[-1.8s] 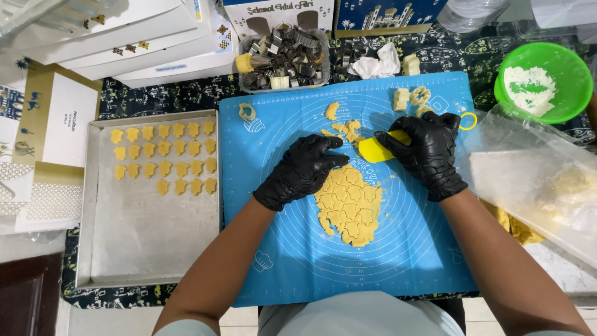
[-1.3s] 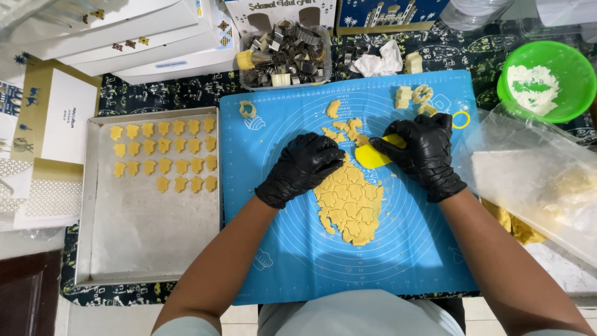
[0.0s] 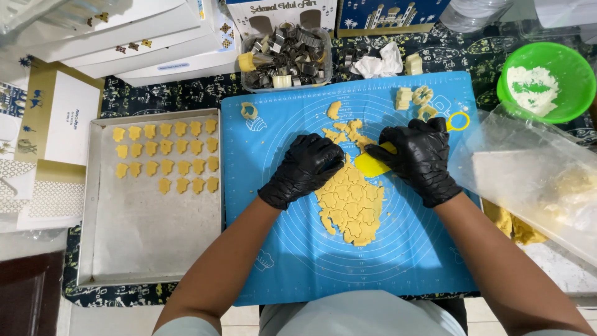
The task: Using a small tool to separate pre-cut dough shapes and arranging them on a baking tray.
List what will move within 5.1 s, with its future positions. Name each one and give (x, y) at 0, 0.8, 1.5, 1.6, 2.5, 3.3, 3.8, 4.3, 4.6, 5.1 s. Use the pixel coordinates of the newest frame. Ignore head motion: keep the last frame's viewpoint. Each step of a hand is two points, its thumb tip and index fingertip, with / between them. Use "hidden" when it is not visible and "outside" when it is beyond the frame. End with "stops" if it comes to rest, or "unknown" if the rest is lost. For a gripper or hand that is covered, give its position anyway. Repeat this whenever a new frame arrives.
flower-shaped dough cutout: (355, 175) (355, 175) (355, 175) (355, 175) (355, 175) (355, 175) (355, 175) (357, 170) (364, 154) (356, 154)
left hand: (344, 163)/(342, 154) (334, 151)/(335, 144) (335, 151)/(334, 140) (336, 147)/(331, 139) (336, 150)/(330, 141) (342, 153)/(331, 139) (340, 151)/(329, 139) (335, 154)/(333, 138) (332, 144)/(331, 127) (329, 147)/(334, 130)
right hand: (368, 143)/(387, 151) (366, 148)/(380, 146) (368, 151)/(380, 146) (369, 151)/(382, 145) (375, 145)/(388, 143) (362, 153)/(371, 146) (359, 154)/(369, 149) (368, 151)/(378, 151) (378, 133)/(387, 129) (375, 133)/(379, 125)

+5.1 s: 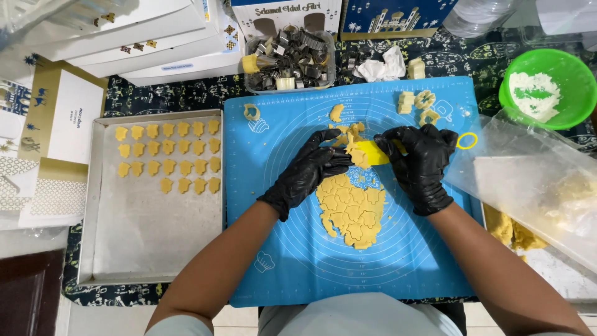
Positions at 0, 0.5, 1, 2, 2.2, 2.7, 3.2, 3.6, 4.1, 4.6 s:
yellow plastic spatula: (383, 151) (380, 150) (381, 152) (383, 151) (383, 151) (384, 151) (380, 158) (379, 156) (381, 150) (366, 153)
flower-shaped dough cutout: (360, 158) (361, 158) (346, 154) (151, 187) stops
left hand: (333, 149)/(338, 133) (349, 157)/(341, 136) (348, 156)/(340, 133) (151, 185)/(145, 177) (151, 185)/(147, 176) (132, 170)/(130, 168) (323, 145)/(329, 135) (321, 144)/(327, 136) (320, 152)/(324, 143) (321, 154)/(324, 145)
right hand: (379, 137)/(384, 129) (378, 140)/(385, 135) (382, 139)/(387, 137) (379, 136)/(386, 130) (379, 136)/(387, 130) (382, 136)/(388, 130) (372, 148)/(382, 140) (380, 143)/(387, 136) (378, 140)/(385, 133) (357, 146)/(363, 135)

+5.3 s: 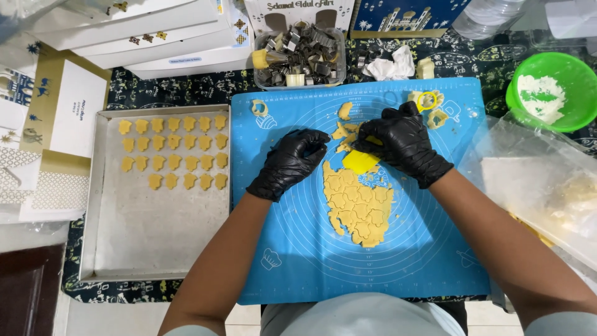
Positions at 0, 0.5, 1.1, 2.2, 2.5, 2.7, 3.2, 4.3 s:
yellow plastic spatula: (368, 157) (373, 155) (366, 166) (387, 155) (383, 157) (379, 156) (388, 150) (392, 149)
flower-shaped dough cutout: (346, 176) (346, 176) (346, 176) (364, 155) (359, 157) (356, 155) (354, 155) (141, 181)
left hand: (331, 144)/(329, 142) (330, 143)/(328, 142) (330, 142)/(329, 141) (351, 160)/(354, 140) (360, 168)/(356, 142) (357, 164)/(353, 141) (355, 164)/(352, 142) (139, 186)/(136, 173)
right hand: (359, 141)/(363, 133) (362, 143)/(365, 138) (356, 156)/(361, 147) (387, 140)/(394, 134) (385, 146)/(393, 139) (383, 147)/(391, 139) (390, 145)/(399, 138) (398, 133)/(399, 133)

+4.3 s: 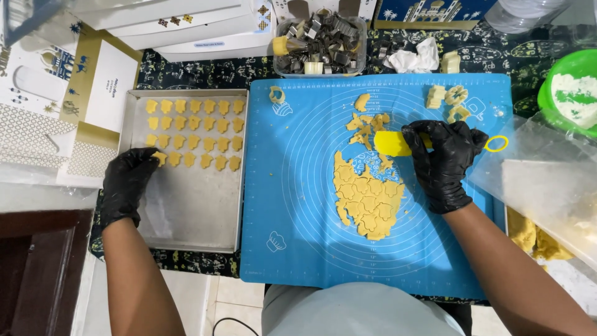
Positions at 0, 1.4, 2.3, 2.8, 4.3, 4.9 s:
yellow plastic spatula: (403, 143) (363, 153) (376, 145) (391, 150) stops
flower-shaped dough cutout: (345, 173) (345, 173) (354, 148) (367, 151) (132, 157) (144, 155)
left hand: (157, 162)/(155, 150) (313, 107)/(311, 92) (329, 119)/(334, 104) (346, 143)/(353, 129) (137, 158)/(130, 153) (138, 157)/(140, 152)
right hand: (410, 127)/(412, 127) (354, 139)/(359, 130) (371, 133)/(374, 130) (394, 139)/(391, 131) stops

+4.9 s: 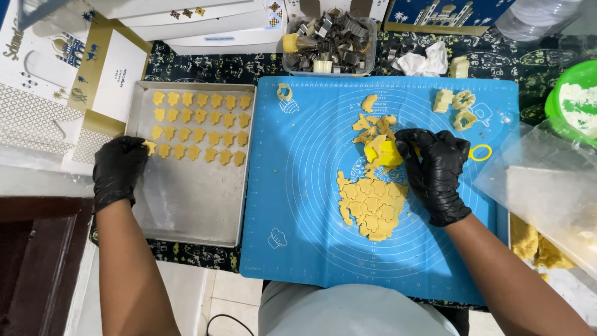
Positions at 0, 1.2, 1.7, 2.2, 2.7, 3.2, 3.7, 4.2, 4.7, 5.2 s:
yellow plastic spatula: (395, 152) (441, 163) (434, 170) (420, 180) (417, 182) (413, 158) (402, 157) (411, 149) stops
flower-shaped dough cutout: (394, 190) (394, 190) (394, 190) (394, 190) (394, 190) (385, 161) (375, 158) (371, 154) (364, 143) (359, 138)
left hand: (143, 149)/(145, 144) (326, 103)/(329, 101) (327, 102)/(330, 97) (340, 105)/(331, 106) (333, 114)/(338, 105) (365, 157)/(376, 138) (372, 163)/(374, 141) (369, 157)/(371, 144) (366, 153)/(364, 132) (365, 147)/(364, 125)
right hand: (403, 141)/(400, 134) (442, 151)/(446, 147) (430, 165)/(430, 153) (412, 175)/(413, 161) (407, 177)/(410, 165) (411, 149)/(417, 145) (400, 151)/(408, 145) (409, 139)/(418, 137) (414, 133)/(423, 133) (412, 134)/(422, 134)

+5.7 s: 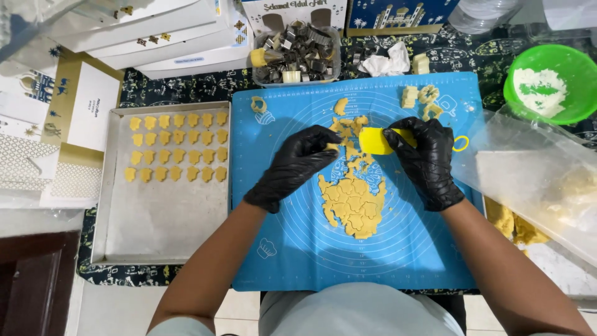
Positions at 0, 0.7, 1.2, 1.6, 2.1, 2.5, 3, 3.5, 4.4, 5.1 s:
yellow plastic spatula: (386, 141) (387, 142) (388, 141) (388, 141) (387, 144) (394, 163) (388, 165) (386, 165) (385, 176) (378, 178)
flower-shaped dough cutout: (332, 147) (222, 193) stops
left hand: (341, 155)/(341, 132) (219, 188)/(218, 179) (211, 190)/(215, 183) (207, 191)/(211, 180) (209, 188)/(212, 175) (303, 139)/(314, 124) (327, 134)/(336, 125) (320, 128)/(331, 121) (323, 133)/(332, 125) (328, 136)/(338, 127)
right hand: (385, 128)/(392, 124) (384, 130)/(393, 126) (387, 130)/(394, 128) (388, 129)/(396, 127) (387, 138)/(394, 131) (385, 156)/(399, 149) (378, 158)/(389, 151) (380, 164)/(387, 149) (376, 163)/(391, 166) (367, 175)/(376, 163)

